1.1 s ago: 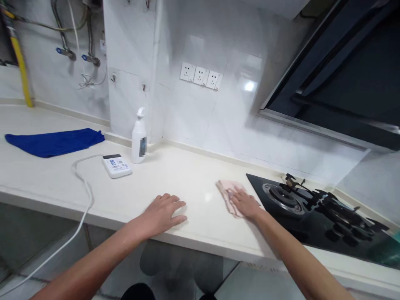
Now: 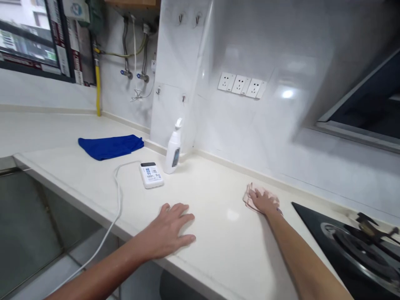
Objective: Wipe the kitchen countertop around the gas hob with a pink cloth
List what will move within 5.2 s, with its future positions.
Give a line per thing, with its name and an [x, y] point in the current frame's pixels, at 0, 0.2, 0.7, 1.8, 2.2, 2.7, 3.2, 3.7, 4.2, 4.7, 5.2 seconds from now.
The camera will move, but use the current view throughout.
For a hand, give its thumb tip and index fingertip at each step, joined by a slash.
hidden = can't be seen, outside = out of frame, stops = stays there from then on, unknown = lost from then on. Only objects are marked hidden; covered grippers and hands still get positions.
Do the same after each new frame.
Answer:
pink cloth: [245, 205] [226, 187] [210, 233] [183, 236] outside outside [310, 293] [235, 206] [205, 173] [186, 201] [233, 273]
left hand: [192, 237]/[194, 221] [193, 234]/[194, 215] [190, 224]/[190, 209] unknown

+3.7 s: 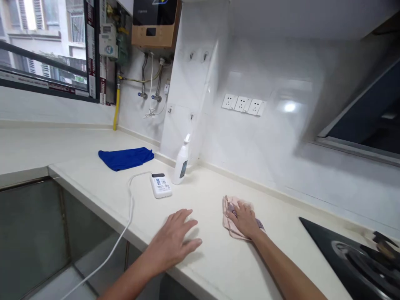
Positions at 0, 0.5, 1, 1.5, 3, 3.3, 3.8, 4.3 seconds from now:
pink cloth: [241, 218] [210, 183] [192, 210] [242, 289] hidden [215, 241] stops
white spray bottle: [181, 162] [181, 162] [181, 162] [181, 162] [182, 164] [214, 166] [255, 198] [263, 213]
left hand: [196, 240]/[197, 224] [185, 226]/[187, 216] [172, 211]/[178, 205] [183, 215]/[183, 214] unknown
right hand: [228, 212]/[232, 204] [201, 179]/[207, 177] [175, 209]/[181, 198] outside/[223, 275] [178, 155]/[187, 151] [213, 156]/[218, 157] [252, 171]/[253, 176] [262, 179]/[262, 174]

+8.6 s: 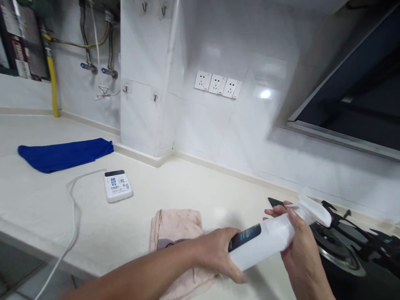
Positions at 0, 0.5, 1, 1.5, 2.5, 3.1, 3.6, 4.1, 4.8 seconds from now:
pink cloth: [180, 248] [180, 248] [180, 248] [180, 248] [176, 260] [261, 214] [195, 176] [226, 189] [264, 270]
white spray bottle: [270, 238] [273, 241] [239, 195] [183, 163] [167, 149] stops
left hand: [243, 287]/[245, 248] [246, 286]/[248, 239] [233, 234]/[223, 204] [214, 212]/[208, 195] [192, 180]/[192, 176] [207, 226]/[212, 225] [206, 213]/[207, 214] [199, 206]/[202, 208] [200, 208]/[201, 211]
right hand: [285, 206]/[285, 205] [295, 213]/[289, 210] [225, 208]/[233, 196] [175, 167]/[187, 161] [174, 290]/[166, 247] [252, 208]/[256, 200] [186, 175]/[191, 169] [222, 187]/[219, 181] [274, 281]/[259, 257]

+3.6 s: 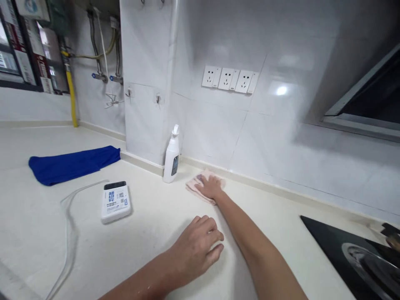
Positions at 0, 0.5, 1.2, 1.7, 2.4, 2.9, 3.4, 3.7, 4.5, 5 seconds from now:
pink cloth: [206, 185] [243, 202] outside [232, 200] [177, 281] outside outside [285, 242] outside outside
left hand: [219, 243]/[221, 245] [211, 232]/[214, 234] [211, 236]/[213, 238] [213, 233]/[214, 234] [198, 215]/[199, 218] outside outside [343, 279]/[306, 238] unknown
right hand: [195, 185]/[201, 177] [239, 200]/[235, 192] outside [220, 193]/[228, 187] outside/[155, 257] outside outside outside outside outside

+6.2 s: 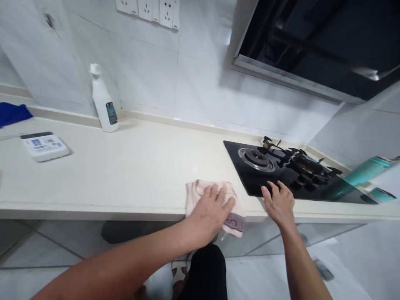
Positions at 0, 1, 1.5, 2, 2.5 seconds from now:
pink cloth: [216, 208] [39, 204] [136, 210] [231, 208] [221, 173]
left hand: [223, 220]/[239, 203] [9, 220]/[45, 188] [121, 213]/[143, 191] [239, 216]/[248, 201] [232, 175]/[231, 164]

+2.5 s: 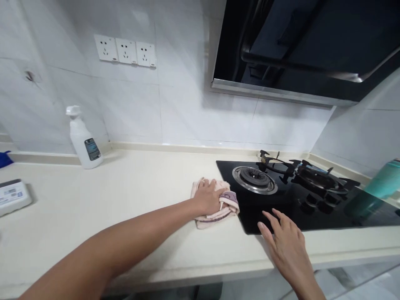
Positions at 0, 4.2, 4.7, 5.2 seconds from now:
pink cloth: [214, 203] [44, 275] [165, 227] [218, 257]
left hand: [227, 205]/[225, 189] [52, 275]/[75, 234] [184, 235]/[180, 204] [243, 299]/[239, 232]

